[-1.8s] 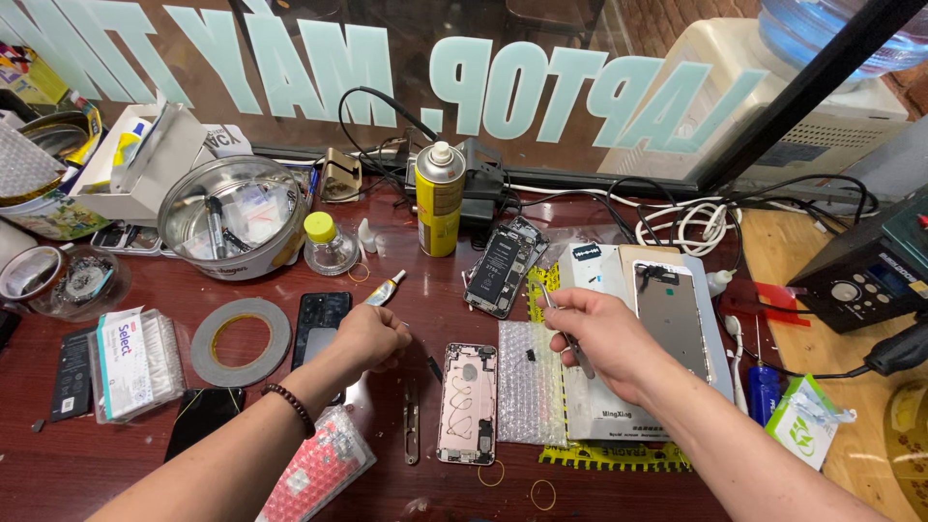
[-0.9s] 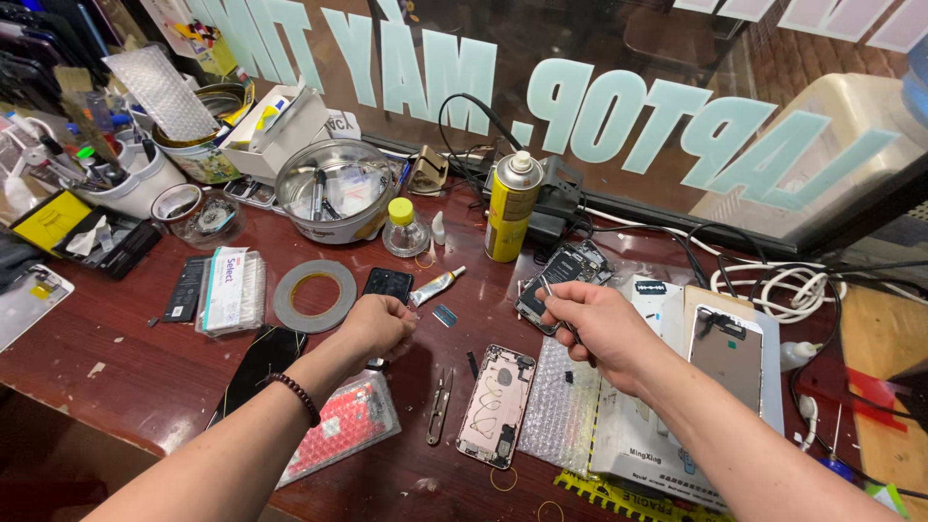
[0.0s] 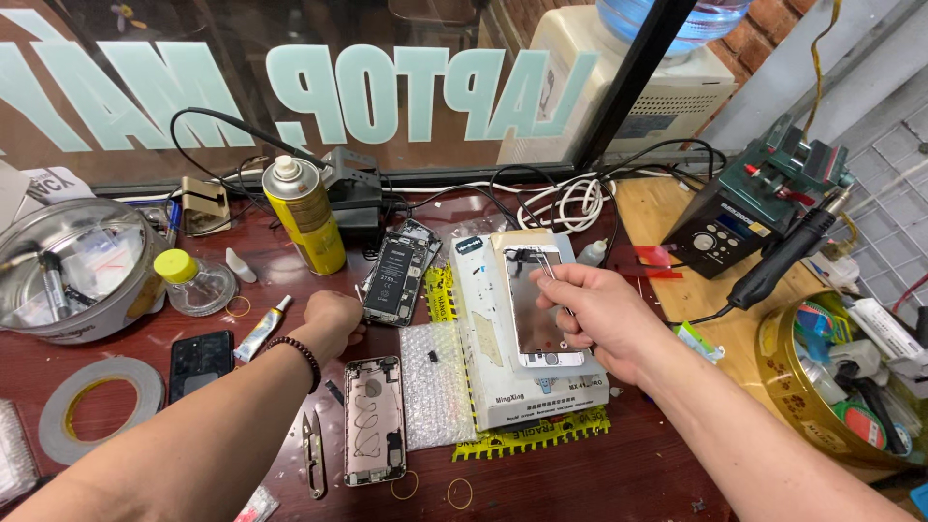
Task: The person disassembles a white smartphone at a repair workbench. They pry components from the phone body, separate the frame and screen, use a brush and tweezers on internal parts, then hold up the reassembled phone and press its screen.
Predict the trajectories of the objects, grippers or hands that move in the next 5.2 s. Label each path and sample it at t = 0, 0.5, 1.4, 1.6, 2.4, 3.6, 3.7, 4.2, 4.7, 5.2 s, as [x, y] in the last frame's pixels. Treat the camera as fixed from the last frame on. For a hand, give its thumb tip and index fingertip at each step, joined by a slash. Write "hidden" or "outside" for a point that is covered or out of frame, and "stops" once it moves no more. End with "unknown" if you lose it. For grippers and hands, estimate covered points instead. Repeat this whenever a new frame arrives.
metal tweezers: [557, 290] [504, 274] [382, 318] [353, 325] [162, 299] outside outside outside outside outside
left hand: [357, 305]/[361, 307] [399, 302]/[395, 306] [366, 293]/[368, 302] [338, 299]/[338, 309] [155, 276]/[151, 290] outside outside outside outside outside
right hand: [544, 283]/[531, 282] [498, 261]/[483, 270] [380, 328]/[380, 324] [351, 338]/[355, 333] [162, 316]/[168, 320] unknown

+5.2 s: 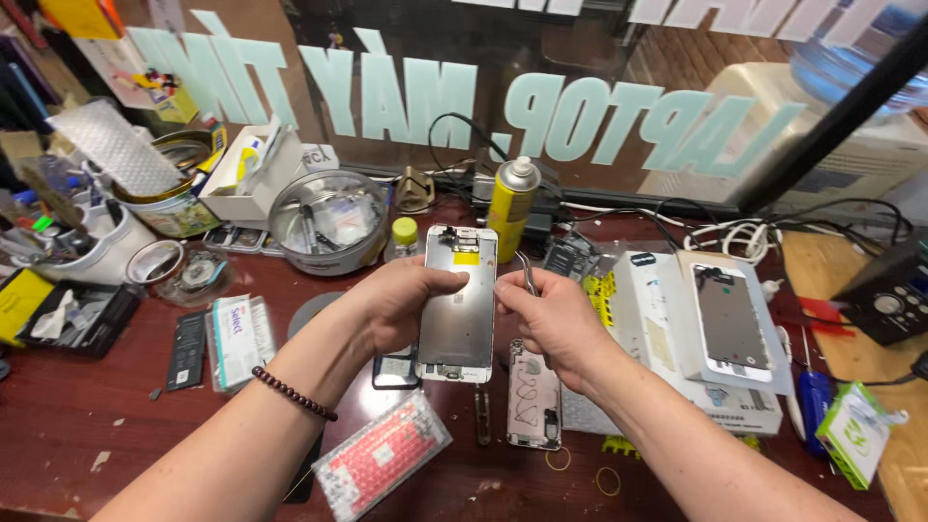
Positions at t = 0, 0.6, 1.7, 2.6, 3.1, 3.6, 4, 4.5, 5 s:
metal tweezers: [528, 277] [777, 341] hidden hidden hidden hidden hidden hidden hidden
white phone screen with yellow sticker: [458, 304] [611, 288] [848, 267] [790, 280] [785, 277] [785, 288] [792, 287] [783, 290] [779, 287]
white phone screen with black flex cables: [729, 320] [729, 320] [729, 320] [739, 337] [753, 365] [771, 363] [762, 366] [771, 366] [799, 357]
gold precision screwdriver: hidden hidden [796, 351] [822, 270] [823, 285] [843, 283] [822, 279] [814, 282] [856, 275]
left hand: [464, 279]/[483, 275] [605, 265]/[621, 274] [757, 248]/[757, 260] [721, 258]/[724, 271] [730, 259]/[721, 255] [729, 266]/[731, 282] [745, 266]/[743, 281] [739, 269]/[734, 283] [734, 268]/[734, 283]
right hand: [499, 288]/[497, 293] [785, 297]/[763, 294] [791, 399]/[802, 394] [808, 285]/[790, 264] [817, 299]/[802, 276] [828, 308]/[827, 289] [808, 314]/[804, 296] [807, 319]/[806, 297] [840, 301]/[845, 298]

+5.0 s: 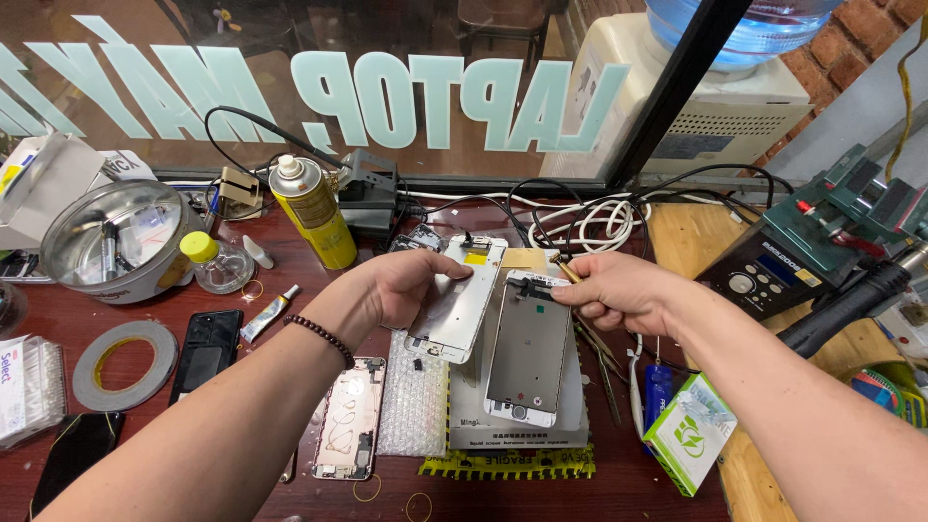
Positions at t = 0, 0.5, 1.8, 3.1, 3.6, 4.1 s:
white phone screen with yellow sticker: [458, 297] [455, 282] [520, 349] [527, 345] [531, 350] [523, 359]
white phone screen with black flex cables: [529, 348] [553, 308] [510, 277] stops
gold precision screwdriver: [567, 270] [601, 248] [604, 285] [602, 310] [606, 305] [597, 300]
left hand: [468, 272]/[477, 284] [461, 254]/[472, 266] [518, 350]/[516, 336] [524, 366]/[524, 348] [539, 356]/[534, 340] [549, 337]/[549, 338]
right hand: [554, 295]/[559, 292] [595, 262]/[601, 261] [613, 267]/[603, 262] [611, 296]/[607, 297] [621, 289]/[617, 297] [608, 283]/[604, 292]

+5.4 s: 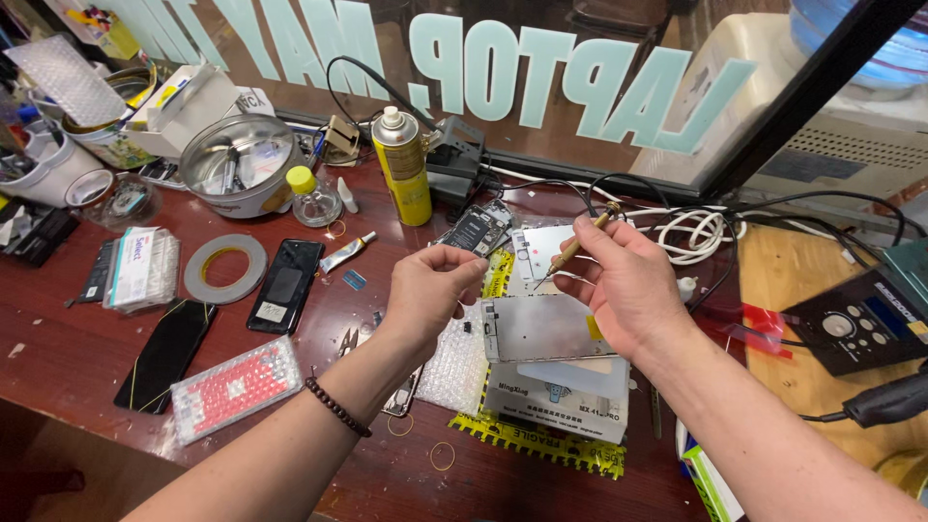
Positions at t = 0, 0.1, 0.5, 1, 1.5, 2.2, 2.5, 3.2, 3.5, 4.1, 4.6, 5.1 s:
gold precision screwdriver: [574, 246] [561, 247] [488, 209] [277, 189] [116, 185] outside outside outside outside outside [10, 138] [108, 149]
left hand: [486, 265]/[481, 271] [470, 265]/[464, 269] [421, 237]/[416, 239] [230, 217]/[229, 220] [67, 218]/[70, 220] outside/[2, 227] [5, 228]/[9, 225] outside/[6, 226] [2, 235]/[8, 226] outside/[10, 224] outside [80, 174]/[99, 175]
right hand: [585, 222]/[582, 232] [574, 222]/[570, 230] [496, 185]/[495, 198] [279, 163]/[284, 179] [111, 162]/[119, 175] outside outside outside outside outside [10, 120]/[12, 130] [93, 144]/[121, 138]

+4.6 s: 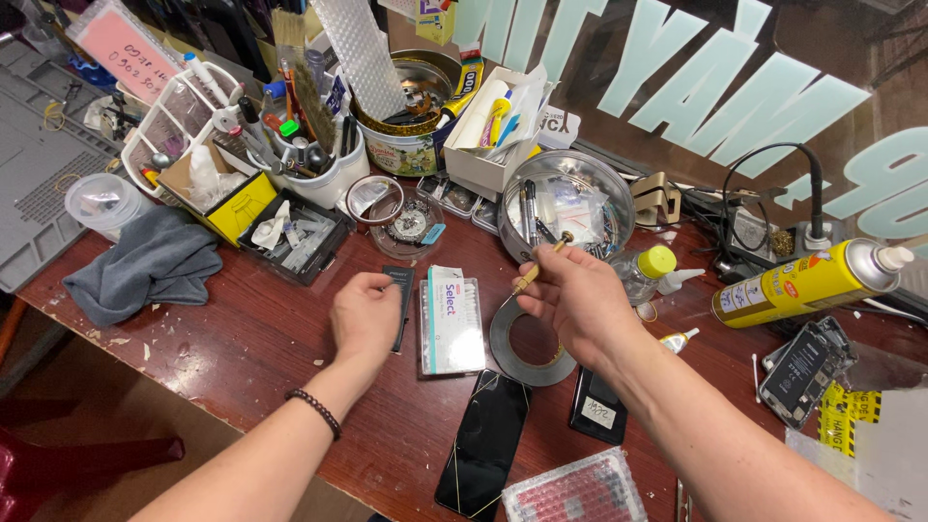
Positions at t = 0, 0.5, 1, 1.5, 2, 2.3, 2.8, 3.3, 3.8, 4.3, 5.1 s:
gold precision screwdriver: [538, 267] [733, 351] outside outside outside outside outside outside outside outside outside
left hand: [398, 292]/[390, 286] [687, 369]/[685, 362] outside outside outside outside outside outside outside outside outside
right hand: [546, 248]/[540, 257] [739, 352]/[734, 333] outside outside outside outside outside outside outside outside outside

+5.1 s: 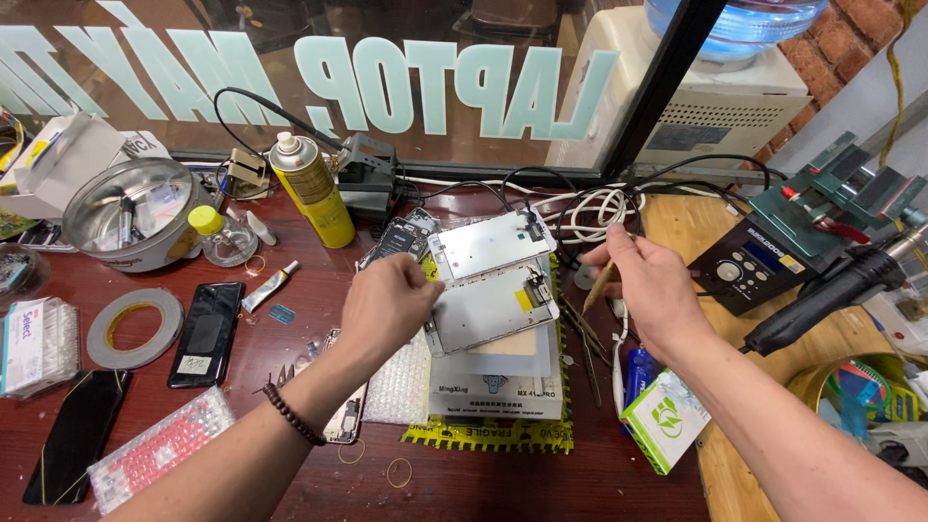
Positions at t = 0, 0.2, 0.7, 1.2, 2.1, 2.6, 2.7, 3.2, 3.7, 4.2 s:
white phone screen with yellow sticker: [490, 309] [509, 302] [510, 299] [511, 295] [509, 296] [511, 297] [510, 296] [486, 300] [489, 298] [496, 294]
gold precision screwdriver: [600, 283] [589, 266] [584, 267] [584, 266] [581, 269] [571, 262] [570, 260] [563, 264] [560, 272] [563, 273]
left hand: [441, 291]/[424, 299] [503, 315]/[501, 303] [527, 322]/[537, 296] [529, 323]/[535, 299] [527, 323]/[516, 319] [526, 325]/[509, 316] [526, 325]/[509, 317] [512, 340]/[506, 339] [514, 325]/[511, 327] [513, 321]/[504, 323]
right hand: [616, 229]/[594, 260] [595, 236]/[590, 248] [588, 254]/[592, 234] [584, 255]/[588, 233] [583, 255]/[583, 235] [569, 256]/[569, 236] [567, 254]/[569, 235] [550, 263]/[563, 246] [558, 260]/[557, 246] [563, 257]/[559, 248]

